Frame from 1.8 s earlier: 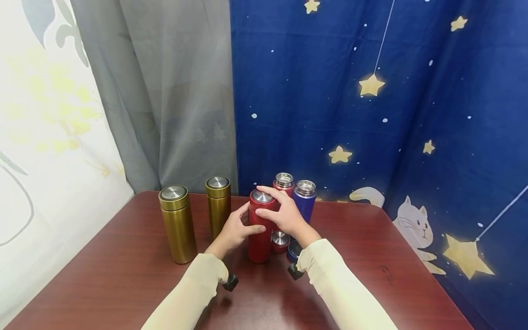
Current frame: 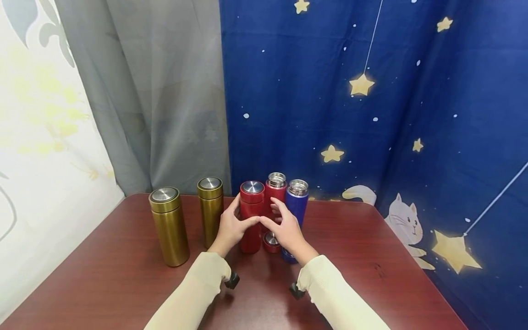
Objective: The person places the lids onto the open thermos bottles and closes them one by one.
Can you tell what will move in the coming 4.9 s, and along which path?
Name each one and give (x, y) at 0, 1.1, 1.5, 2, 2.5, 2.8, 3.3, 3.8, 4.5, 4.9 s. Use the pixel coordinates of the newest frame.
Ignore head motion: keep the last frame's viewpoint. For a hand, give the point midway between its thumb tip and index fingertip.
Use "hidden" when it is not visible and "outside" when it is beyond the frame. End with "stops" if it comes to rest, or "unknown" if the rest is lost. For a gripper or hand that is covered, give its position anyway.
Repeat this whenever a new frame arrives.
red thermos bottle: (251, 225) (248, 220) (247, 217) (246, 216) stops
red lid with steel top: (252, 191) (249, 186) (247, 185) stops
red lid with steel top: (271, 242) (271, 242) (270, 240) (271, 241) (270, 241) (271, 240) (273, 240) (279, 236) (290, 235) (295, 234)
left hand: (247, 203) (243, 198) (241, 197) (241, 195) (239, 196) (236, 201) (243, 212) (259, 214) (267, 208) (267, 205)
right hand: (261, 208) (259, 235) (258, 238) (261, 239) (264, 241) (265, 241) (264, 240) (268, 235) (279, 234) (285, 233)

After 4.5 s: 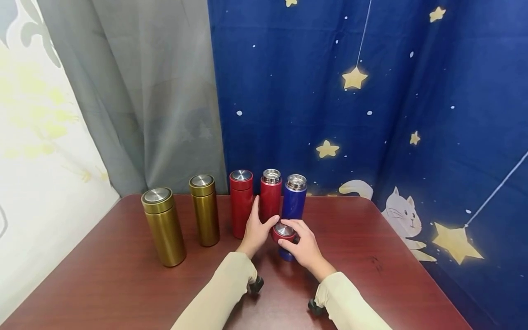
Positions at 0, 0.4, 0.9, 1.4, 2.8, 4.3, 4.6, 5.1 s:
red thermos bottle: (271, 200) (270, 199) (271, 199) (270, 201) (267, 213) (265, 220) stops
red lid with steel top: (284, 232) (288, 231) (290, 232) (290, 230) (289, 216) (281, 197) (279, 195) (278, 191)
right hand: (275, 232) (280, 231) (282, 232) (282, 229) (284, 215) (277, 197) (276, 195) (272, 189)

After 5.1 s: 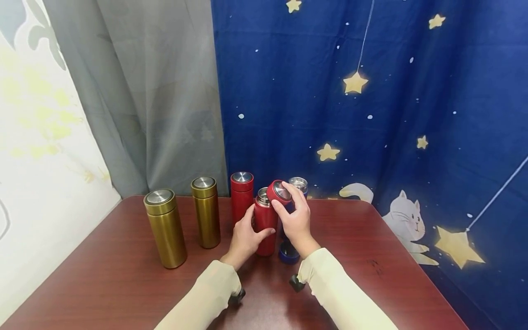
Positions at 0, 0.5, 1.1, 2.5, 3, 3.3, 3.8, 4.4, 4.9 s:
red lid with steel top: (279, 193) (271, 191) (267, 193) stops
right hand: (273, 192) (265, 189) (258, 191) (260, 193) stops

